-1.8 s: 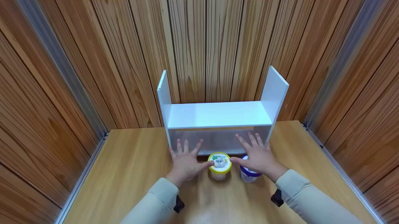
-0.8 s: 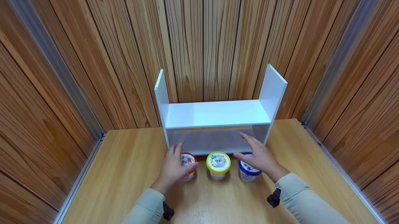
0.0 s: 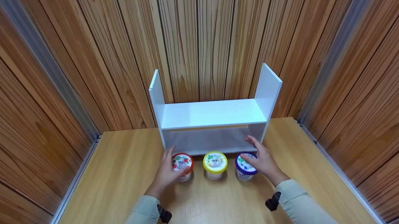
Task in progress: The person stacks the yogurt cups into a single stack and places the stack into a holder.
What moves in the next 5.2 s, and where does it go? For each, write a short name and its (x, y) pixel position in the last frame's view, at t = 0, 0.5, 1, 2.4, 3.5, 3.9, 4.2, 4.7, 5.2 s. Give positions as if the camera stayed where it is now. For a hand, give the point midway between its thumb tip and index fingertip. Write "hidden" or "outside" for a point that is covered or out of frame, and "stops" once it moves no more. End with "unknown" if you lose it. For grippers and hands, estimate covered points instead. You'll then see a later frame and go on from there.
yogurt cup with blue lid: (246, 167) (246, 167) (246, 167) (247, 167) (248, 163) (249, 161) (249, 159) (248, 155) (247, 153)
left hand: (185, 157) (180, 157) (178, 158) (180, 164) stops
right hand: (247, 145) (253, 148) (255, 153) (257, 163) (257, 161) (258, 158) (258, 157) (258, 153) (256, 151)

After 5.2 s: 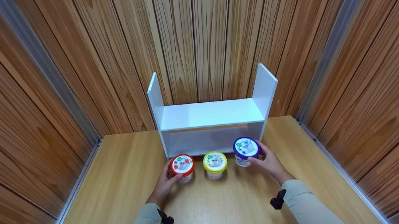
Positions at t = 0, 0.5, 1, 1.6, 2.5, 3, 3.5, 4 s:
yogurt cup with blue lid: (246, 152) (243, 150) (240, 147) (235, 145) (229, 145) (225, 145) (221, 145) (219, 145)
right hand: (255, 149) (253, 147) (249, 144) (243, 142) (237, 141) (234, 142) (230, 141) (227, 142)

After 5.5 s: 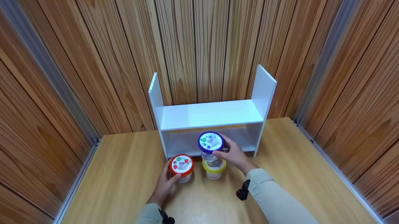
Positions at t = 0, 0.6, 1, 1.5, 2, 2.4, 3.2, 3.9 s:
yogurt cup with blue lid: (211, 146) (206, 148) (204, 148) (202, 149) (201, 149) (200, 149) (197, 150) (194, 152)
right hand: (218, 143) (214, 144) (211, 144) (210, 145) (209, 145) (207, 145) (204, 146) (201, 148)

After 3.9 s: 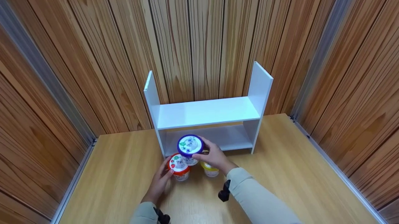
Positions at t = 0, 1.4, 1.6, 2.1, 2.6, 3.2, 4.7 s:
yogurt cup with blue lid: (191, 150) (184, 152) (184, 153) (181, 154) (180, 154) stops
right hand: (198, 146) (191, 149) (190, 149) (188, 150) (187, 150) (185, 150) (197, 148)

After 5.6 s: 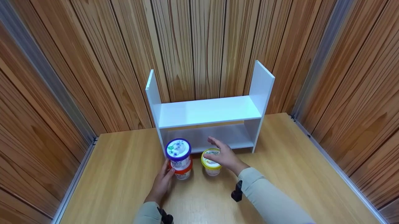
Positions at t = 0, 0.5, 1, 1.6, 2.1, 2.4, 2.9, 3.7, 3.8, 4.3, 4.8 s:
right hand: (209, 147) (213, 149) (214, 152) (216, 155) stops

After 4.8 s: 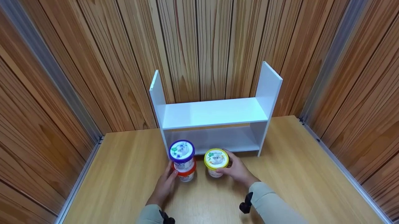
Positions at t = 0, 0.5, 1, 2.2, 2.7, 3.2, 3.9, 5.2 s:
yogurt cup with yellow lid: (216, 162) (218, 161) (219, 158) (218, 153) (218, 151) (218, 149) (218, 147) (217, 145)
right hand: (222, 160) (223, 158) (225, 155) (224, 149) (224, 147) (224, 146) (223, 144) (222, 141)

